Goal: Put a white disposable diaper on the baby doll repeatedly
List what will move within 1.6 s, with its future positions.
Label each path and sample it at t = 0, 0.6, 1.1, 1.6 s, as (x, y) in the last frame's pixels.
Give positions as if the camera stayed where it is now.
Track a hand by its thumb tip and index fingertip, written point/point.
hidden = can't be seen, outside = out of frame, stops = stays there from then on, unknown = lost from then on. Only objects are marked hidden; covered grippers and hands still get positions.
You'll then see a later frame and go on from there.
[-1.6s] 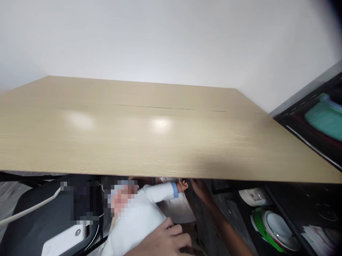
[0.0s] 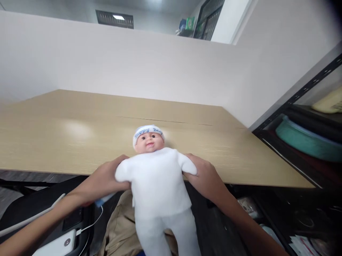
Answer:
baby doll in white outfit: (158, 183) (161, 170) (158, 140) (158, 117)
left hand: (128, 182)/(133, 168) (126, 165)/(125, 156) (134, 139)/(129, 134) (139, 119)/(134, 115)
right hand: (186, 169)/(181, 165) (192, 170)/(191, 164) (180, 143)/(182, 140) (174, 121)/(176, 120)

